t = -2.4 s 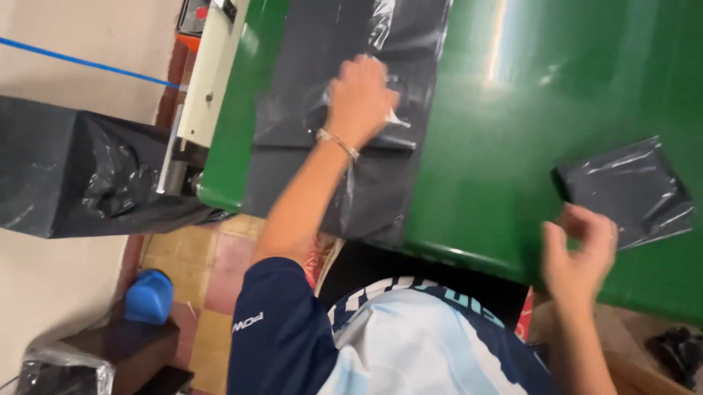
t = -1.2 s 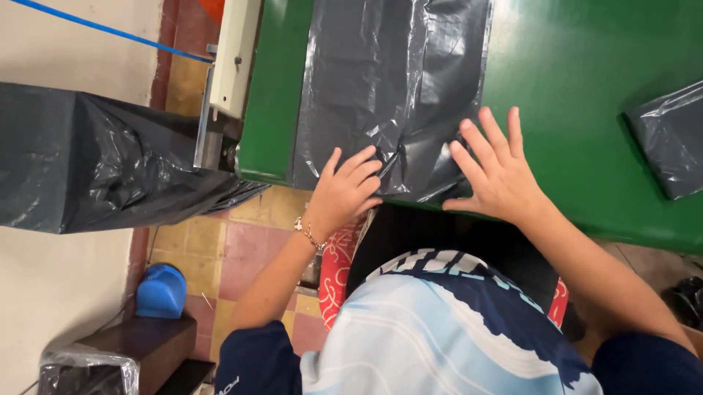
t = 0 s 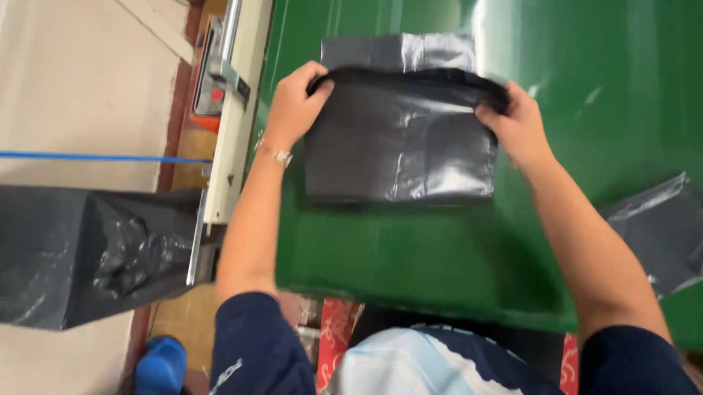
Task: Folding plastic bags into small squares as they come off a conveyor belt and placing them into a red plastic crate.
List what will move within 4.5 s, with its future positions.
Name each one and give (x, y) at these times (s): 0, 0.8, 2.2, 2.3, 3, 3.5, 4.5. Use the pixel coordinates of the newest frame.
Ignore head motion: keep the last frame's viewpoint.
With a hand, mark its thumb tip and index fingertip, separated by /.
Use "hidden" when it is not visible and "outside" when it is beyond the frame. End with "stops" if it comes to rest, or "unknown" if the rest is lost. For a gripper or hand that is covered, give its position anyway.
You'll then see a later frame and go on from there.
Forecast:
black plastic bag: (400, 134) (394, 125) (569, 208) (634, 226) outside outside outside
left hand: (331, 90)/(327, 86) (303, 74)/(350, 96) (550, 194)/(535, 176) (607, 204)/(587, 185) outside outside (598, 387)/(641, 372)
right hand: (476, 115)/(487, 108) (450, 101)/(448, 87) (570, 216)/(634, 205) (631, 238)/outside outside outside outside

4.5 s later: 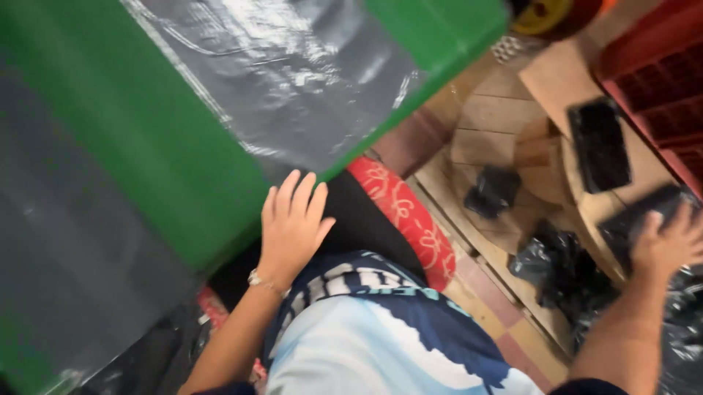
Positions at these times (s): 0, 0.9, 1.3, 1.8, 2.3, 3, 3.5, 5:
black plastic bag: (280, 60) (236, 40) (220, 58) (199, 65) (270, 43) (246, 32) (251, 66) (295, 74)
left hand: (330, 220)/(324, 188) (326, 207)/(288, 181) (245, 201)/(250, 209) (163, 149)/(136, 170) outside (122, 11)/(191, 26) (170, 77)/(162, 75) (267, 68)/(252, 76)
right hand: (655, 212)/(687, 200) (389, 74)/(415, 74) (392, 64)/(377, 34) (374, 89)/(355, 71) outside outside (330, 66)/(320, 60) (325, 84)/(317, 82)

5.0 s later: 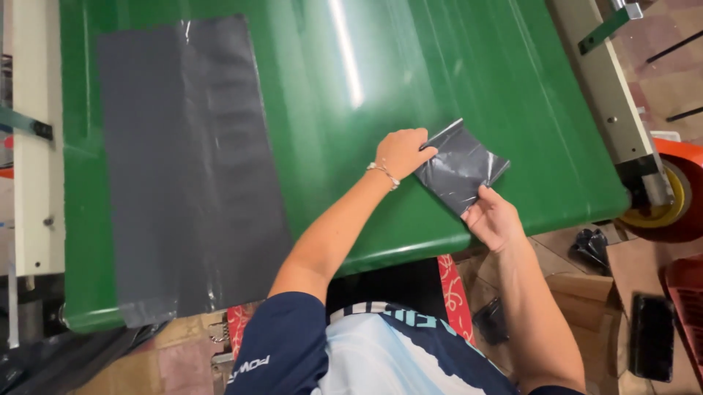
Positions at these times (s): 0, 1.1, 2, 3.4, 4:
black plastic bag: (189, 170) (215, 159) (245, 156) (238, 175) (261, 166)
left hand: (438, 151)/(418, 148) (130, 286)/(130, 280) (97, 160)/(94, 159) (90, 172)/(148, 158) (190, 144)/(190, 127)
right hand: (477, 185)/(470, 180) (256, 256)/(227, 248) (276, 119)/(275, 110) (253, 142)/(256, 140) (270, 127)/(271, 111)

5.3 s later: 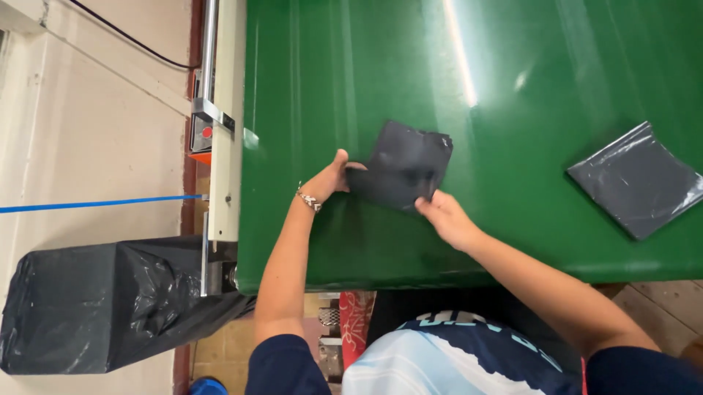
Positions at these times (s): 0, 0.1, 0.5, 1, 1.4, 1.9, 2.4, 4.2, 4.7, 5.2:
black plastic bag: (403, 167) (404, 169) (407, 168) (588, 188) (661, 182) (683, 213) outside hidden hidden hidden
left hand: (350, 153)/(371, 182) (359, 164)/(362, 175) (378, 164)/(360, 161) (541, 185)/(526, 175) (631, 158)/(600, 153) (664, 185)/(661, 171) (676, 341)/(685, 330) (547, 299)/(547, 297) (485, 267)/(485, 271) (449, 265)/(450, 272)
right hand: (419, 202)/(413, 206) (424, 188)/(417, 182) (417, 188)/(418, 173) (568, 210)/(616, 194) (662, 199)/outside outside outside unknown

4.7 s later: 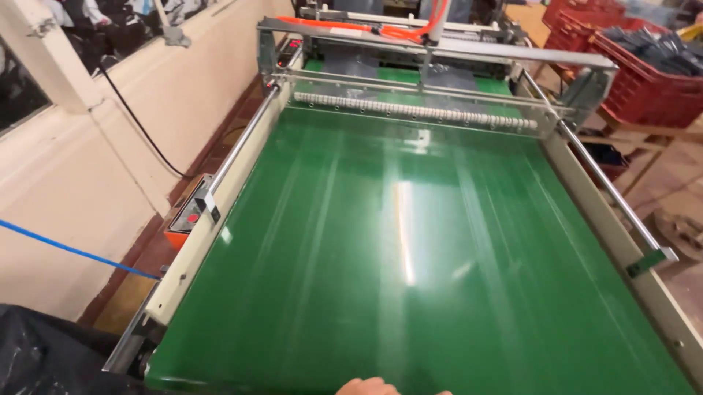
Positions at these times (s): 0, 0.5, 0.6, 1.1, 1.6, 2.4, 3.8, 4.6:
black plastic bag: (450, 79) (450, 79) (450, 79) (450, 79) (450, 79) (556, 277) (497, 286) (499, 308)
left hand: outside (356, 384)/(356, 393) (369, 382)/(368, 391) outside outside/(483, 385) (496, 394)/(490, 392) (442, 251)/(436, 233) (408, 257)/(417, 275)

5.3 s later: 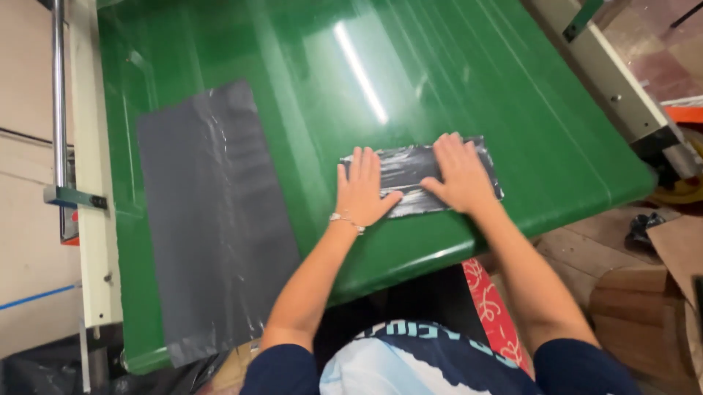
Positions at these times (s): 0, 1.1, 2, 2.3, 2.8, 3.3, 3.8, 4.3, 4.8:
black plastic bag: (417, 178) (453, 176) (428, 183) stops
black plastic bag: (214, 219) (214, 219) (228, 217) (222, 213) (227, 228) (243, 200) (243, 181) (235, 192) (246, 194)
left hand: (401, 193)/(376, 156) (427, 164)/(408, 165) (243, 320)/(235, 304) (237, 325)/(225, 306) (186, 362)/(193, 342) (131, 231)/(143, 227) (180, 255)/(179, 247) (187, 272)/(165, 268) (241, 225)/(217, 201)
right hand: (419, 177)/(436, 139) (473, 205)/(467, 194) (291, 312)/(258, 274) (264, 274)/(253, 277) (285, 288)/(271, 289) (279, 175)/(266, 171) (273, 162)/(287, 138) (292, 202)/(299, 174) (257, 156)/(250, 127)

